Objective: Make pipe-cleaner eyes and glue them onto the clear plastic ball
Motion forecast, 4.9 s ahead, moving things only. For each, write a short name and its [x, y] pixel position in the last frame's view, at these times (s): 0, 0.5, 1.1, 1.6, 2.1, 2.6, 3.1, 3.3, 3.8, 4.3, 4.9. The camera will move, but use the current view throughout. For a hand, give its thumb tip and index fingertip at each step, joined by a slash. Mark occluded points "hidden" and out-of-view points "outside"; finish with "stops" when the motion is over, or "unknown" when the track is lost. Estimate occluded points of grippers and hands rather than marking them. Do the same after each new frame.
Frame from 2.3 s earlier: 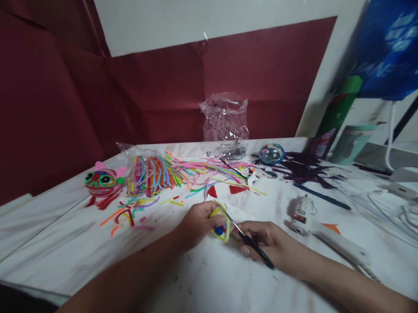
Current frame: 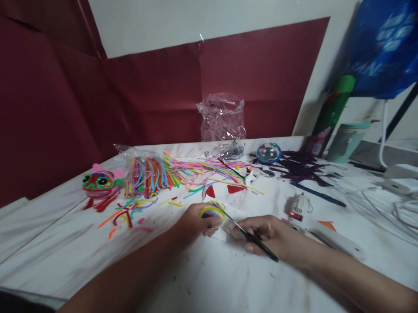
black-handled scissors: [254, 213] [257, 201] [266, 193] [262, 201] [257, 187] [270, 177] [290, 169] [275, 186] [261, 189] [262, 181] [254, 189]
yellow and blue pipe-cleaner eye: [212, 214] [215, 210] [246, 195] [229, 178] [234, 187] [256, 181] [273, 170] [260, 191] [250, 211] stops
yellow and blue pipe-cleaner eye: hidden hidden hidden [216, 205] [216, 205] [216, 205] [216, 205] [216, 205] [204, 179] [222, 185] [230, 196]
white paper backing sheet: hidden hidden hidden [215, 221] [215, 221] [215, 221] [215, 221] [215, 221] [204, 194] [224, 198] [230, 214]
left hand: [222, 220]/[215, 222] [219, 208]/[215, 214] [254, 202]/[248, 199] [231, 177]/[230, 179] [234, 190]/[230, 192] [237, 227]/[243, 210] [244, 182]/[240, 175] [218, 194]/[216, 192] [200, 187]/[198, 175] [217, 193]/[214, 185] [221, 203]/[218, 196]

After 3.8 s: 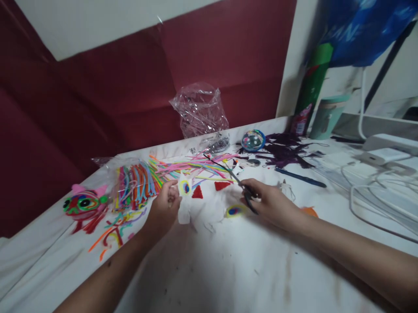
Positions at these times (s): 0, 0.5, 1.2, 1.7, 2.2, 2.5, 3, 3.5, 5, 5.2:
black-handled scissors: [243, 188] [238, 186] [233, 193] [231, 200] [226, 221] [225, 224] [225, 228] [227, 228] [231, 227] [234, 226]
yellow and blue pipe-cleaner eye: [185, 187] [204, 191] [211, 202] [200, 205] [194, 204] [193, 206] [194, 207] [194, 207] [195, 210] [196, 210]
white paper backing sheet: [185, 205] [205, 206] [211, 223] [205, 226] [203, 226] [204, 227] [206, 229] [206, 231] [205, 234] [204, 235]
left hand: [182, 197]/[179, 184] [198, 202]/[196, 192] [204, 211]/[201, 202] [205, 211]/[205, 200] [201, 210]/[199, 200] [200, 210]/[196, 203] [200, 211]/[198, 206] [200, 212]/[199, 205] [201, 216]/[199, 208] [202, 217]/[200, 209]
right hand: [244, 199]/[239, 189] [227, 199]/[232, 188] [222, 208]/[228, 194] [222, 214]/[226, 204] [216, 236]/[224, 229] [216, 240]/[225, 232] [216, 240]/[226, 235] [217, 241]/[230, 237] [223, 244]/[225, 238] [226, 242]/[226, 238]

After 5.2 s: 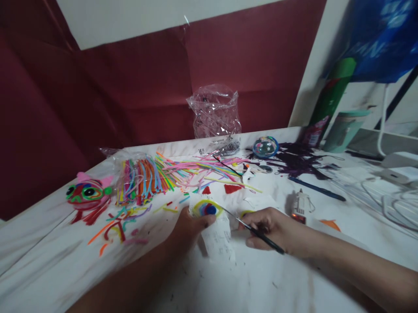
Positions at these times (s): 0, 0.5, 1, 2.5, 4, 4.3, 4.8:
yellow and blue pipe-cleaner eye: [208, 210] [212, 212] [214, 214] [215, 217] [220, 225] [221, 229] [223, 233]
white paper backing sheet: [218, 237] [220, 240] [222, 244] [221, 245] [213, 250] [209, 253] [208, 255]
left hand: [216, 217]/[212, 210] [218, 220]/[216, 213] [218, 224]/[218, 216] [221, 221]/[221, 217] [224, 228]/[224, 225] [226, 230]/[228, 227] [226, 233]/[227, 233]
right hand: [245, 247]/[241, 243] [245, 248]/[240, 242] [245, 251]/[241, 244] [245, 251]/[243, 244] [248, 251]/[246, 246] [249, 251]/[250, 247] [253, 252]/[250, 246]

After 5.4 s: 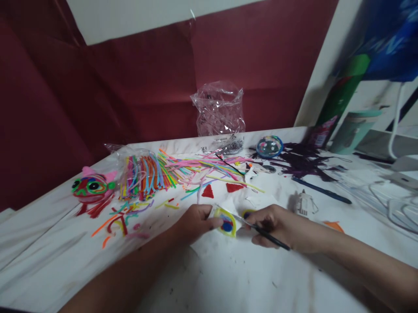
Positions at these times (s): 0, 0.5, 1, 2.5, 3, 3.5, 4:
black-handled scissors: [257, 229] [254, 209] [245, 226] [255, 227] [254, 228] [253, 229] [253, 232]
yellow and blue pipe-cleaner eye: [225, 223] [229, 191] [218, 207] hidden [216, 210] stops
white paper backing sheet: [207, 241] [203, 193] [192, 207] hidden [202, 186] [208, 183] [216, 185]
left hand: [224, 220]/[223, 222] [215, 212]/[214, 225] [216, 215]/[220, 230] unknown
right hand: [250, 243]/[252, 242] [240, 220]/[243, 218] [236, 245]/[241, 236] [242, 240]/[244, 236] [242, 242]/[243, 239] [242, 240]/[245, 239] [244, 245]/[243, 241]

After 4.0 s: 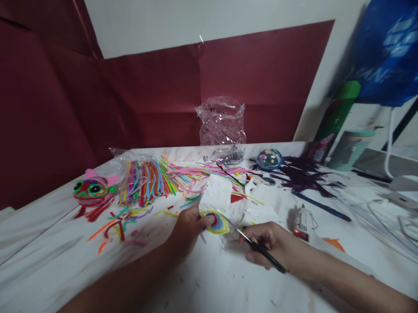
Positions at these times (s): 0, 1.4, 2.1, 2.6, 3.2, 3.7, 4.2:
yellow and blue pipe-cleaner eye: [215, 222] [218, 225] [219, 227] [217, 229] [219, 232] [221, 239] [224, 240]
white paper backing sheet: [217, 194] [227, 200] [232, 203] [240, 214] [243, 219] [245, 231] [246, 217]
left hand: [215, 219]/[219, 212] [219, 223]/[222, 218] [220, 224]/[220, 223] [220, 225]/[216, 227] [220, 228]/[216, 231] [224, 234]/[218, 236] [225, 234]/[221, 237]
right hand: [243, 258]/[242, 254] [242, 255]/[242, 253] [244, 259]/[243, 256] [244, 260]/[243, 259] [244, 262]/[251, 267] [250, 266]/[261, 258] [245, 247]/[252, 247]

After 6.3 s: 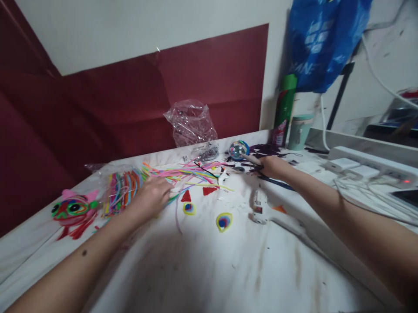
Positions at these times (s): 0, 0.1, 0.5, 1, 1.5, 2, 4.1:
black-handled scissors: [259, 167] [260, 168] [263, 172] [263, 172] [262, 177] stops
white paper backing sheet: [254, 160] [255, 160] [251, 170] [244, 177] stops
left hand: [170, 192]/[174, 195] [159, 188]/[164, 190] [181, 195]/[184, 199] [210, 196]/[215, 188] [182, 228]/[188, 225] [199, 247]/[205, 254] [162, 215]/[162, 219]
right hand: [253, 170]/[257, 167] [256, 169]/[258, 165] [261, 177]/[261, 172] [261, 176]/[261, 172] [287, 219]/[274, 210] [203, 248]/[210, 262] [202, 248]/[215, 252]

